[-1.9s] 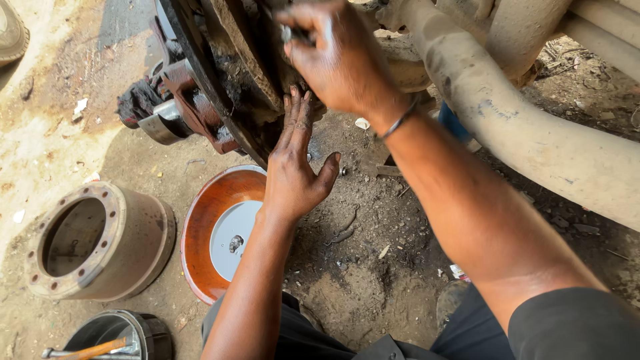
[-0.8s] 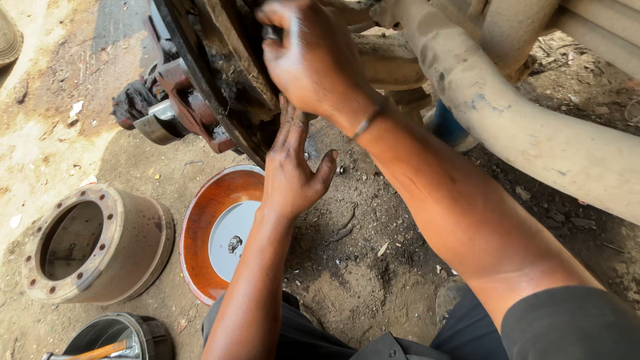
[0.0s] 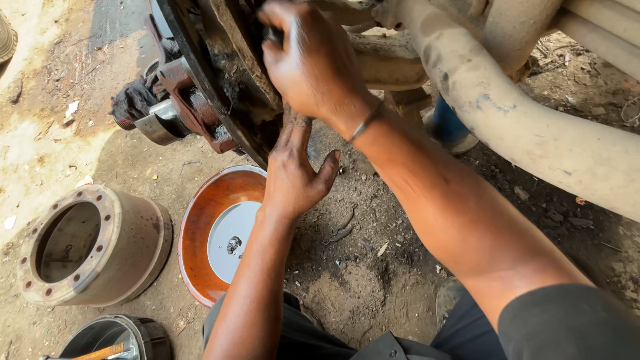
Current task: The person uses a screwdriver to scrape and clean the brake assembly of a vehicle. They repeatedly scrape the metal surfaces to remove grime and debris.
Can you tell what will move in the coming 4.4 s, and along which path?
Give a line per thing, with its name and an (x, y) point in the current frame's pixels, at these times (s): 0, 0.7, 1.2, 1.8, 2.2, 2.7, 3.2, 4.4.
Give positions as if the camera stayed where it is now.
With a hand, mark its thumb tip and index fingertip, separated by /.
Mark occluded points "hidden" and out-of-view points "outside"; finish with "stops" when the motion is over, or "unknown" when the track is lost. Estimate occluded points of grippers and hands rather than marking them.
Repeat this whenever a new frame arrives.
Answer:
black-handled screwdriver: (270, 33) (307, 113) (290, 98) (289, 62) (275, 31) (278, 29) (284, 36) (324, 99)
left hand: (335, 154)/(309, 99) (334, 154)/(318, 110) (334, 160)/(329, 124) (333, 154)/(311, 102) (331, 152)/(307, 101) (333, 157)/(309, 96) (334, 159)/(314, 99) (342, 160)/(317, 94)
right hand: (262, 30)/(262, 3) (306, 115)/(297, 93) (287, 103)/(284, 81) (287, 70)/(280, 42) (274, 44)/(268, 23) (279, 45)/(274, 23) (278, 31)/(270, 13) (336, 106)/(323, 83)

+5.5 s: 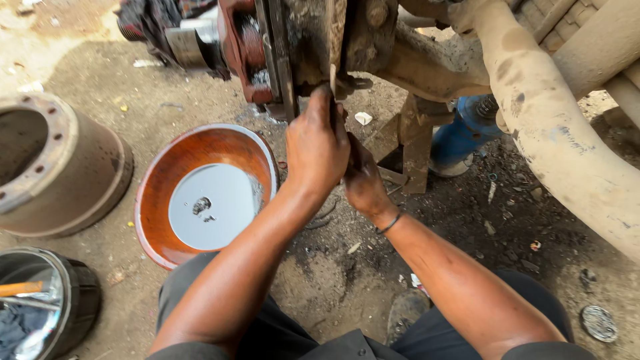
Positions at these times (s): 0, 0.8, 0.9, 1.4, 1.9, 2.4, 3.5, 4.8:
black-handled screwdriver: (335, 115) (330, 107) (331, 101) (331, 103) (338, 114) (342, 102) (337, 104) (347, 73)
left hand: (336, 108)/(330, 92) (333, 114)/(318, 79) (333, 115)/(319, 81) (329, 108)/(323, 82) (326, 114)/(324, 73) (335, 100)/(334, 58) (334, 66)/(333, 46) outside/(349, 5)
right hand: (337, 156)/(331, 130) (326, 166)/(326, 157) (329, 160)/(330, 149) (333, 159)/(332, 154) (331, 148)/(327, 130) (331, 134)/(320, 131) (345, 112)/(329, 135) (365, 79)/(337, 100)

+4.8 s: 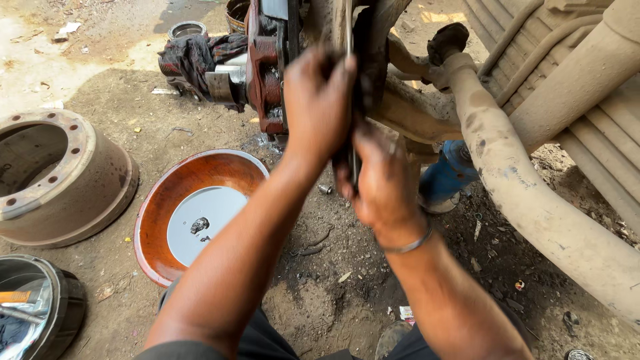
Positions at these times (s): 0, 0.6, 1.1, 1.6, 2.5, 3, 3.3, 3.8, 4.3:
black-handled screwdriver: (351, 110) (335, 150) (337, 150) (335, 116) (332, 97) (331, 100) (326, 90) (331, 94) (332, 128)
left hand: (353, 54)/(357, 61) (331, 144)/(324, 146) (337, 148)/(333, 141) (342, 155)/(321, 126) (372, 152)/(323, 88) (355, 164)/(332, 111) (365, 160)/(327, 91) (371, 171)/(332, 103) (363, 170)/(321, 129)
right hand: (365, 116)/(342, 130) (330, 189)/(328, 191) (338, 181)/(332, 179) (329, 175)/(329, 162) (343, 154)/(333, 158) (319, 175)/(315, 182) (338, 138)/(303, 132) (336, 159)/(331, 157) (324, 192)/(328, 181)

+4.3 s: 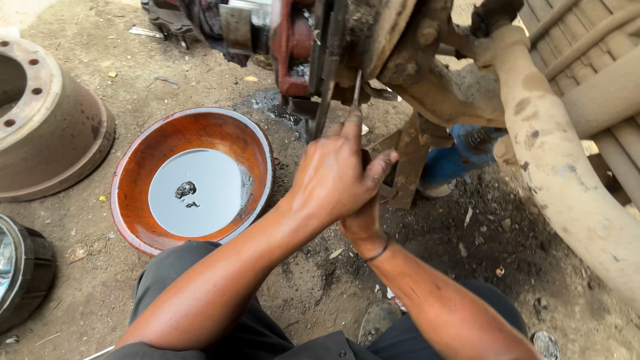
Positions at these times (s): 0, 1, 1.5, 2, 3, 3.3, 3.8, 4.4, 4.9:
black-handled screwdriver: (356, 100) (409, 133) (388, 126) (384, 134) (375, 145) (374, 146) (371, 148) (372, 139) (392, 133)
left hand: (394, 155)/(346, 101) (391, 146)/(375, 87) (386, 143)/(358, 84) (378, 141)/(361, 85) (389, 134)/(369, 101) (396, 140)/(373, 98) (405, 142)/(383, 94) (387, 148)/(370, 107) (388, 126)/(379, 79)
right hand: (337, 174)/(341, 161) (408, 137)/(409, 129) (392, 134)/(393, 123) (387, 146)/(389, 133) (388, 143)/(366, 142) (389, 149)/(371, 151) (393, 152)/(380, 166) (391, 144)/(368, 147) (390, 148)/(388, 140)

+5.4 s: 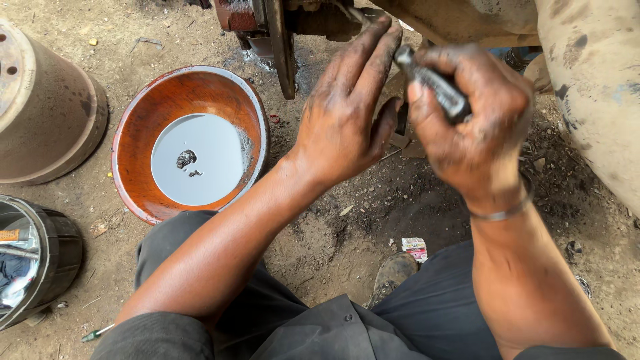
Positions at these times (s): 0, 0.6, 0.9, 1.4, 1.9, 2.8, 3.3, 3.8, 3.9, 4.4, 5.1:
black-handled screwdriver: (404, 57) (404, 45) (410, 54) (407, 66) (406, 65) (404, 62) (396, 69) (392, 67) (399, 62) (399, 65) (371, 98)
left hand: (394, 103)/(386, 34) (393, 110)/(378, 28) (397, 120)/(385, 32) (403, 128)/(382, 47) (410, 124)/(386, 43) (406, 120)/(380, 42) (397, 114)/(378, 41) (388, 104)/(378, 36) (385, 114)/(379, 38) (387, 113)/(384, 39) (389, 113)/(371, 57)
right hand: (419, 73)/(428, 60) (432, 64)/(430, 64) (431, 65)/(429, 59) (432, 84)/(430, 76) (429, 89)/(438, 82) (417, 79)/(425, 79) (415, 97)/(423, 97) (406, 90)/(419, 93) (414, 80)/(422, 88) (415, 83)/(421, 87) (376, 115)/(383, 111)

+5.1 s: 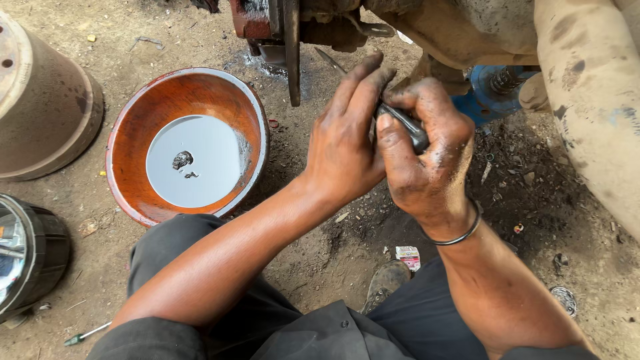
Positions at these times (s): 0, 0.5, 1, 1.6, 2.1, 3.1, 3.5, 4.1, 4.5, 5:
black-handled screwdriver: (381, 106) (424, 67) (386, 110) (355, 114) (361, 112) (361, 100) (363, 106) (353, 92) (362, 96) (361, 91)
left hand: (396, 121)/(383, 66) (344, 118)/(338, 106) (362, 121)/(345, 106) (362, 72)/(364, 55) (370, 71)/(367, 30) (360, 56)/(342, 9) (364, 57)/(353, 8) (354, 44)/(348, 2) (365, 64)/(352, 6) (361, 52)/(342, 2)
right hand: (386, 122)/(392, 119) (441, 72)/(438, 73) (401, 95)/(405, 94) (351, 154)/(339, 144) (365, 143)/(343, 141) (374, 133)/(357, 135) (369, 133)/(348, 133) (367, 120)/(343, 124) (375, 120)/(353, 124) (362, 113)/(361, 132)

